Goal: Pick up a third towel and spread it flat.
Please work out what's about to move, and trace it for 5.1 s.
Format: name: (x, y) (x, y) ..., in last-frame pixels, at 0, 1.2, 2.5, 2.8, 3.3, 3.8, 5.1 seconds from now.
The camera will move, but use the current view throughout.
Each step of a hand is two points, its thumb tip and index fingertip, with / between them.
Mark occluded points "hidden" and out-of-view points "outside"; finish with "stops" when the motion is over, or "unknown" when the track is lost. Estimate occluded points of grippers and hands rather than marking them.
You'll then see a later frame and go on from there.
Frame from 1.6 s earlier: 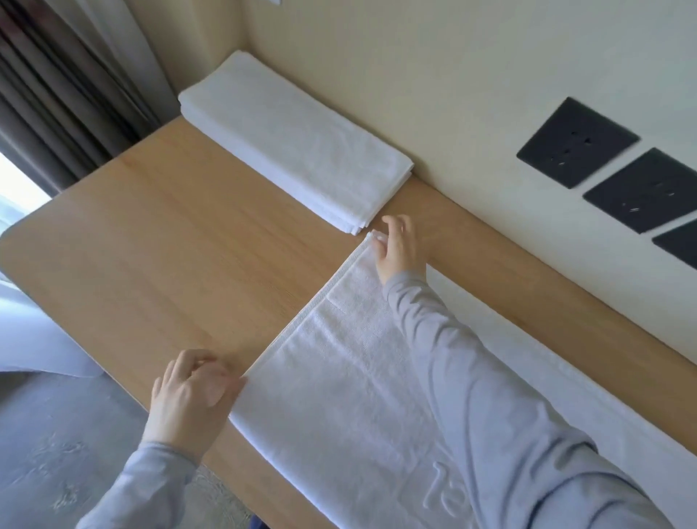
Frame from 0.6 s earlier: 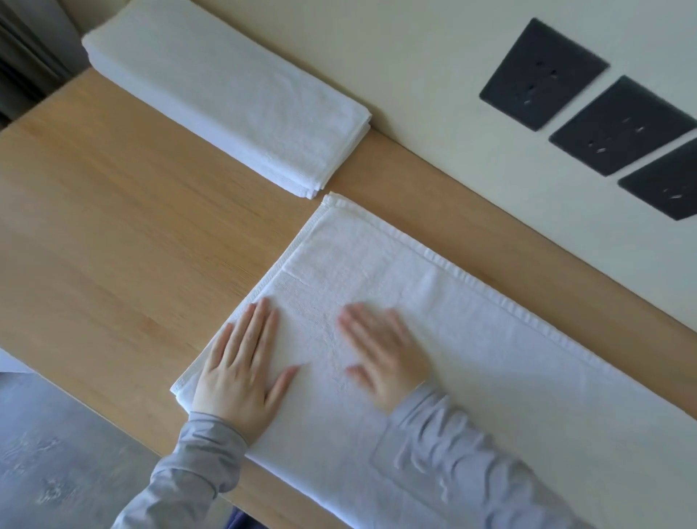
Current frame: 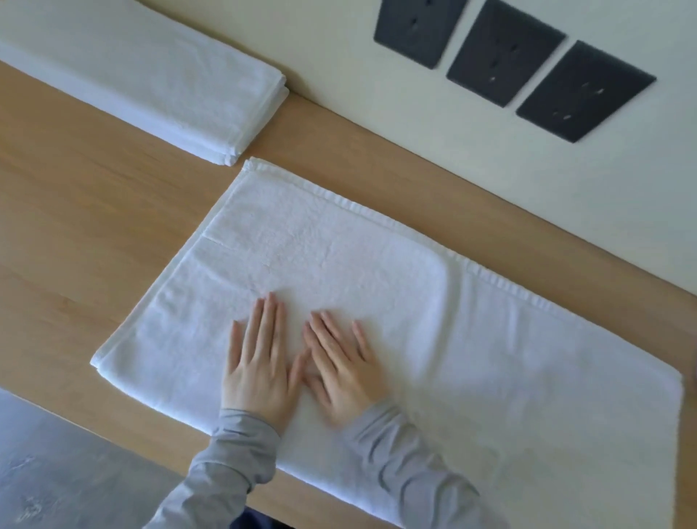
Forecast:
white towel with embossed hotel logo: (397, 354) (397, 354) (397, 354) (402, 364) (395, 364) (423, 381) (460, 401)
left hand: (303, 341)/(276, 307) (403, 370)/(386, 321) (558, 476)/(529, 416) (564, 475)/(532, 413) (601, 451)/(572, 396) (595, 445)/(569, 393) (597, 446)/(571, 393)
right hand: (309, 364)/(310, 329) (580, 347)/(610, 328) outside outside (662, 379)/(667, 378) (694, 384)/outside outside/(641, 492)

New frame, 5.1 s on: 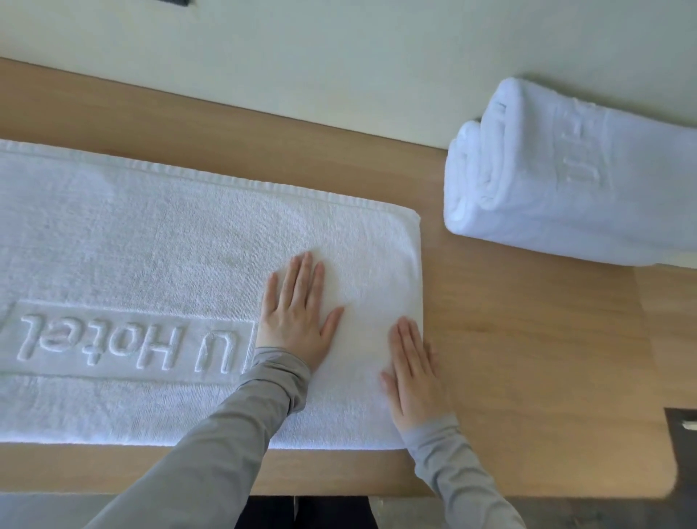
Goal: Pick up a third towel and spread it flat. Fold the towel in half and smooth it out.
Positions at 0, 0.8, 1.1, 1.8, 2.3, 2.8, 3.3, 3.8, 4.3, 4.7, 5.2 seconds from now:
white towel with embossed hotel logo: (169, 305) (185, 307) (194, 311) (173, 328) outside outside outside outside outside outside outside
left hand: (337, 303)/(314, 266) (306, 411)/(233, 456) (371, 411)/(303, 450) (427, 465)/(308, 407) outside outside outside outside outside outside outside
right hand: (384, 369)/(396, 330) (373, 213)/(377, 200) (388, 222)/(389, 197) (340, 139)/(338, 134) (189, 78)/(205, 74) outside outside outside outside outside outside

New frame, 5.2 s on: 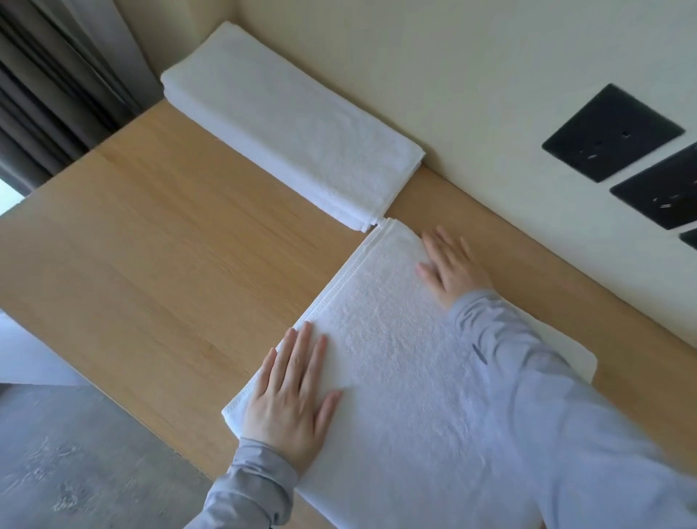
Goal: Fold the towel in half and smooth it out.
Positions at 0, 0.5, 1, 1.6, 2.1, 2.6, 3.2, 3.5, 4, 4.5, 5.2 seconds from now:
white towel with embossed hotel logo: (403, 387) (403, 387) (403, 387) (403, 387) (403, 387) (408, 403) (555, 471) (568, 482) (579, 488) (592, 494) (572, 419)
left hand: (335, 383)/(317, 339) (336, 382)/(316, 336) (392, 428)/(366, 370) (475, 490)/(416, 419) outside/(463, 464) (327, 459)/(308, 475) (468, 399)/(419, 385) (488, 372)/(459, 332) outside/(515, 457) outside/(471, 510) (535, 319)/(514, 299)
right hand: (419, 260)/(424, 231) (481, 352)/(487, 313) (438, 458)/(440, 408) (558, 403)/(567, 358) (551, 364)/(553, 323) (466, 293)/(479, 273) (664, 458)/(660, 445) outside outside outside (686, 435)/(666, 408)

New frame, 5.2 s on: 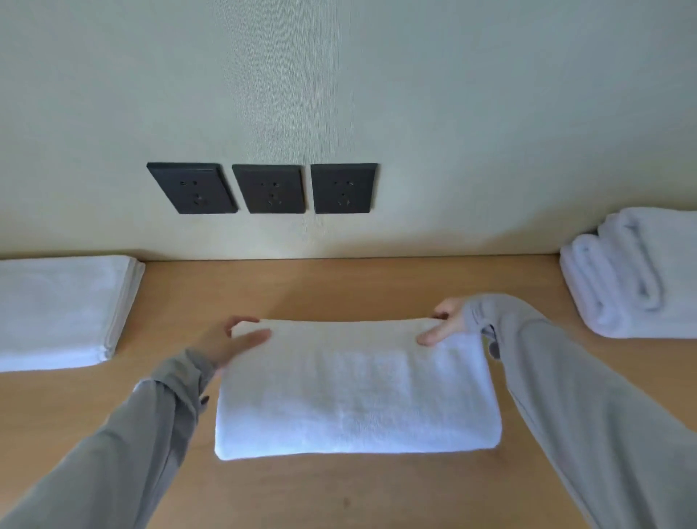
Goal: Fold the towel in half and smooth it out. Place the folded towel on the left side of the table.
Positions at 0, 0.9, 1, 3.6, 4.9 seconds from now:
left hand: (272, 332)/(262, 323) (260, 318)/(251, 315) (256, 314)/(244, 308) unknown
right hand: (412, 340)/(425, 317) (427, 309)/(443, 309) (425, 308)/(451, 303) unknown

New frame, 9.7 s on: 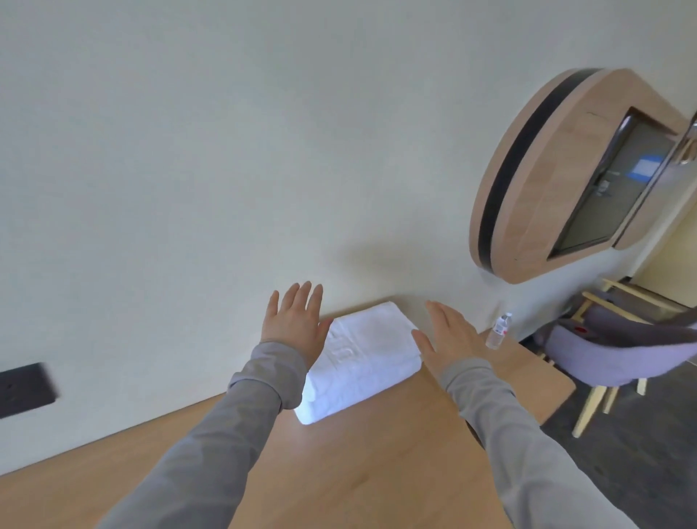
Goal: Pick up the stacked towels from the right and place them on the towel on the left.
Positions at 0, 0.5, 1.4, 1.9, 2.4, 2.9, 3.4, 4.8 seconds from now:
thick folded white towel with logo: (359, 349) (359, 349) (349, 349) (352, 342) (324, 321) (103, 404) hidden hidden
left hand: (328, 311)/(316, 278) (348, 325)/(331, 300) (328, 355)/(333, 375) (327, 347)/(330, 362) (299, 334)/(299, 352) outside unknown
right hand: (416, 327)/(430, 298) (393, 323)/(393, 300) (397, 334)/(392, 348) (392, 322)/(390, 328) (380, 295)/(368, 300) (221, 325)/(205, 328) unknown

